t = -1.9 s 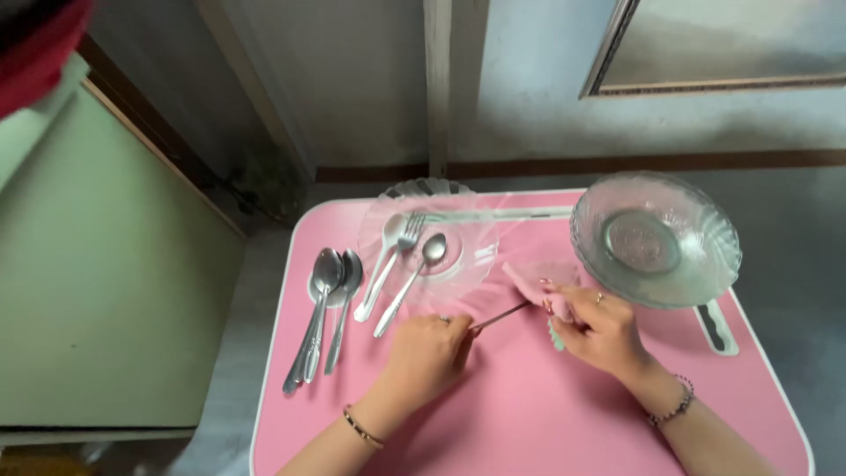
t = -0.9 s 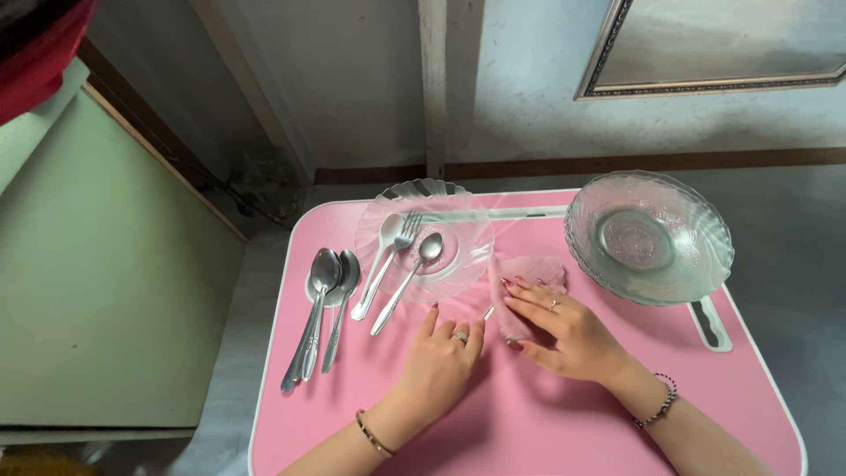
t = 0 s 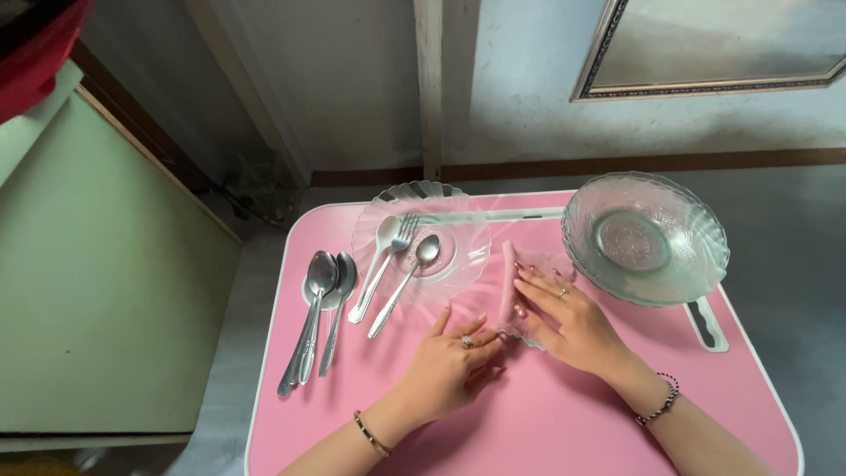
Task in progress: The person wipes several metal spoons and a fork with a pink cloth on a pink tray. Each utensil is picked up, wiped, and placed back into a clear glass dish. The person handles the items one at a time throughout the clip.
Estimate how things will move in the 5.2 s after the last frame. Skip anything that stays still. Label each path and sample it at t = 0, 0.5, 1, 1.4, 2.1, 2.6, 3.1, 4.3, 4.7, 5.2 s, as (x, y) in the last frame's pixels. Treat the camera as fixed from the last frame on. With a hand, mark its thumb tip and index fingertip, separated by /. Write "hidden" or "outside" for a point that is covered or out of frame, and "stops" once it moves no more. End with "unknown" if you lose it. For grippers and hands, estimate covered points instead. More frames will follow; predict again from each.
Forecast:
pink cloth: (535, 288) (535, 286) (529, 287) (530, 283) (538, 267) (525, 292) (507, 329) (537, 280) (532, 288) (505, 349)
slim metal spoon: (498, 329) (507, 337) (505, 347) (509, 336) (515, 321) (507, 337) (516, 322) (515, 324) (506, 333) (502, 324)
left hand: (498, 369)/(499, 352) (491, 377)/(507, 344) (498, 392)/(508, 349) (500, 395)/(509, 342) (493, 393)/(497, 309) (492, 398)/(496, 307) (491, 399)/(497, 307) (498, 407)/(482, 294) (490, 400)/(486, 290) (496, 401)/(479, 294)
right hand: (523, 315)/(516, 282) (515, 319)/(513, 283) (512, 331)/(499, 296) (507, 318)/(498, 265) (536, 294)/(522, 262) (508, 343)/(491, 300) (497, 390)/(473, 353) (523, 299)/(508, 264) (520, 338)/(502, 298) (496, 400)/(467, 372)

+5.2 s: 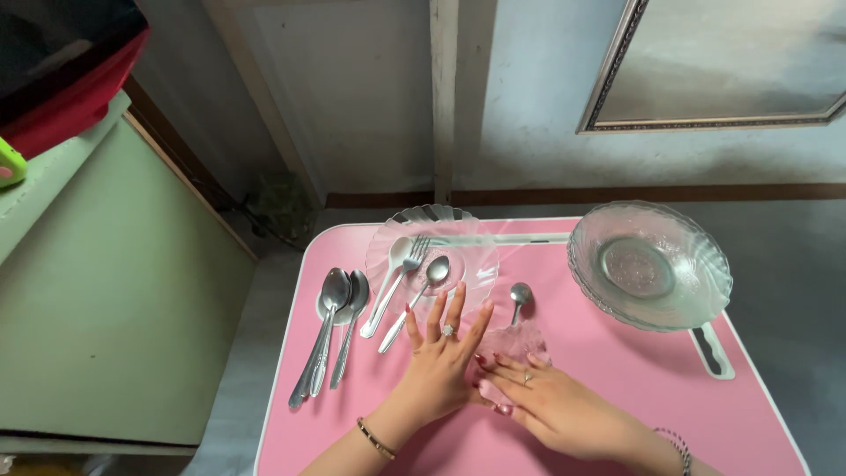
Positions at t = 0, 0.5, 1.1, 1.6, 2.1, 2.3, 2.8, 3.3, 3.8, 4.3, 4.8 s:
pink cloth: (513, 357) (537, 296) (551, 282) (521, 333) (533, 311) (541, 288) (533, 290) (540, 280) (515, 318) (509, 343) (520, 351)
slim metal spoon: (510, 333) (516, 341) (522, 327) (516, 333) (512, 348) (522, 327) (519, 333) (525, 323) (520, 311) (520, 302) (510, 296)
left hand: (504, 410)/(488, 303) (505, 410)/(487, 298) (506, 405)/(485, 295) (502, 404)/(480, 297) (504, 406)/(483, 293) (502, 402)/(503, 314) (508, 392)/(503, 312) (516, 381)/(509, 353) (515, 381)/(501, 302) (540, 318)/(535, 287) (524, 308)/(522, 284)
right hand: (505, 407)/(476, 379) (530, 336)/(511, 301) (543, 305)/(537, 270) (511, 379)/(489, 342) (530, 349)/(505, 343) (550, 312)/(531, 277) (531, 323)/(512, 299) (537, 314)/(526, 284) (512, 367)/(485, 339) (498, 377)/(481, 349) (514, 401)/(503, 356)

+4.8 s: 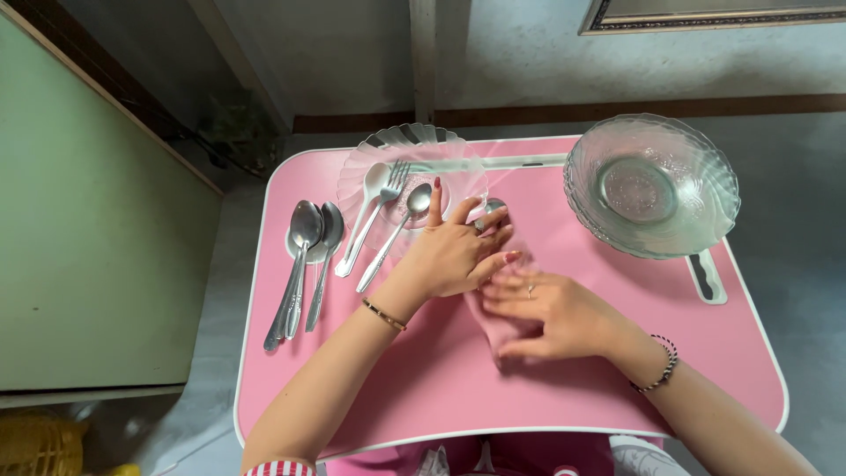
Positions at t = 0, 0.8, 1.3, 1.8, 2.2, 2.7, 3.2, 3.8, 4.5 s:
pink cloth: (504, 304) (546, 220) (517, 246) (526, 228) (529, 225) (537, 222) (534, 224) (493, 258) (580, 224)
slim metal spoon: (494, 245) (493, 301) (483, 312) (480, 278) (490, 271) (507, 271) (504, 272) (506, 253) (508, 261)
left hand: (510, 258)/(508, 231) (512, 323)/(508, 269) (488, 331)/(476, 288) (455, 297)/(464, 287) (454, 312)/(468, 297) (501, 333)/(484, 317) (481, 314)/(469, 316) (481, 309)/(489, 305) (504, 336)/(507, 282)
right hand: (497, 356)/(486, 310) (557, 241)/(570, 232) (504, 283)/(491, 247) (517, 250)/(516, 238) (511, 261)/(509, 245) (530, 252)/(519, 236) (524, 255)/(517, 240) (491, 297)/(480, 287) (590, 225)/(572, 218)

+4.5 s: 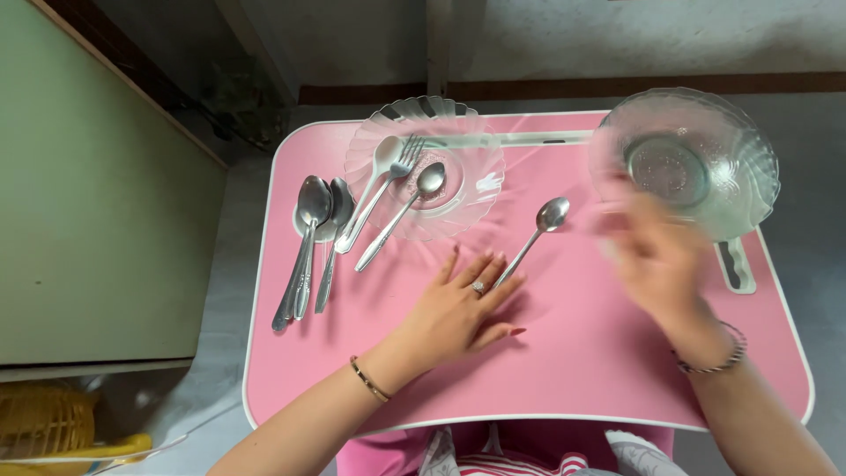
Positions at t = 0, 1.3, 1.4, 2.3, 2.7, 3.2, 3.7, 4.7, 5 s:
pink cloth: (621, 218) (545, 221) (540, 238) stops
slim metal spoon: (524, 251) (414, 208) (415, 197) (427, 188) (427, 188) (433, 187) (417, 199) (415, 195) (404, 194)
left hand: (518, 330)/(522, 274) (410, 241)/(416, 222) (413, 251)/(418, 217) (332, 221)/(292, 209) (331, 205)/(316, 192) (411, 257)/(428, 229) (394, 254)/(402, 243) (372, 253)/(393, 229) (374, 260)/(396, 228)
right hand: (615, 216)/(595, 208) (539, 257)/(533, 224) (540, 256)/(534, 222) (508, 293)/(509, 232) (508, 295)/(504, 234) stops

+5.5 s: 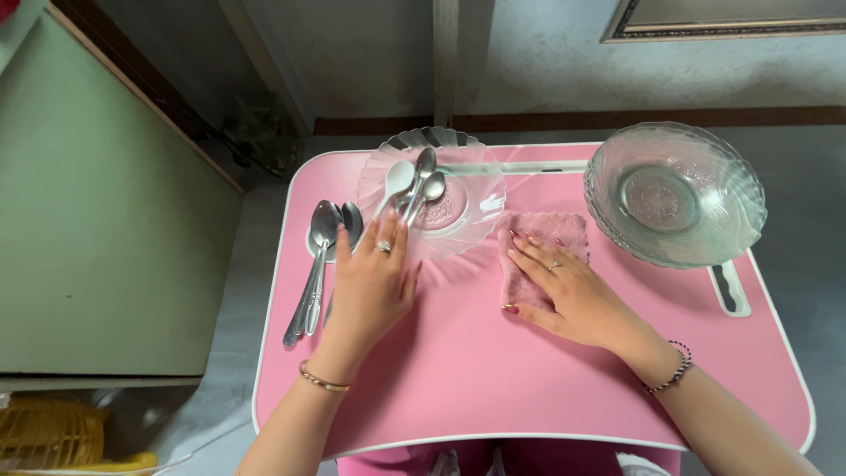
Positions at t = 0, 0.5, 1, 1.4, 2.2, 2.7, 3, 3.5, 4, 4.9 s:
pink cloth: (542, 257) (542, 257) (542, 257) (542, 257) (545, 255) (566, 229) (562, 227) (562, 226) (542, 247) (534, 271)
large metal spoon: (320, 278) (320, 273) (320, 270) (320, 267) (275, 228) (487, 284) (483, 280) (480, 285) (498, 295) hidden
left hand: (415, 268)/(405, 225) (326, 249)/(305, 228) (325, 258)/(301, 258) (313, 266)/(307, 275) (274, 244)/(275, 246) (470, 299)/(478, 297) (470, 292)/(476, 282) (480, 295)/(480, 255) (510, 320)/(500, 272) (536, 370)/(521, 330)
right hand: (512, 313)/(509, 253) (512, 311)/(508, 251) (514, 312)/(511, 253) (515, 311)/(511, 252) (518, 309)/(510, 255) (571, 239)/(579, 252) (564, 247)/(578, 263) (567, 244)/(570, 249) (523, 291)/(514, 260) (525, 305)/(511, 261)

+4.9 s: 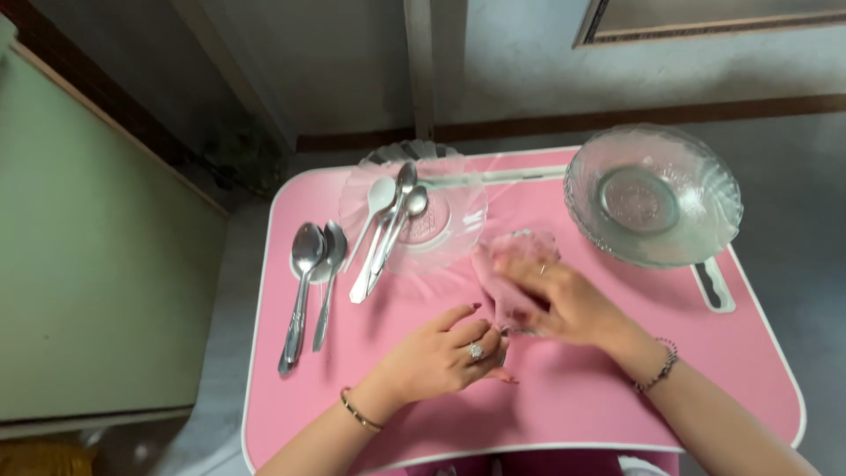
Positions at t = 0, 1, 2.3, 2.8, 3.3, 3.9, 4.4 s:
pink cloth: (516, 278) (511, 287) (501, 332) (494, 322) (478, 305) (514, 272) (520, 278)
left hand: (519, 380)/(504, 339) (504, 349)/(491, 330) (462, 304)/(476, 286) (457, 339)/(459, 333) (452, 319)/(465, 318) (483, 347)/(479, 335) (491, 350)/(484, 341)
right hand: (508, 312)/(493, 267) (524, 327)/(494, 272) (541, 415)/(476, 318) (550, 397)/(487, 312) (496, 333)/(478, 306) (530, 288)/(501, 264) (523, 282)/(518, 291)

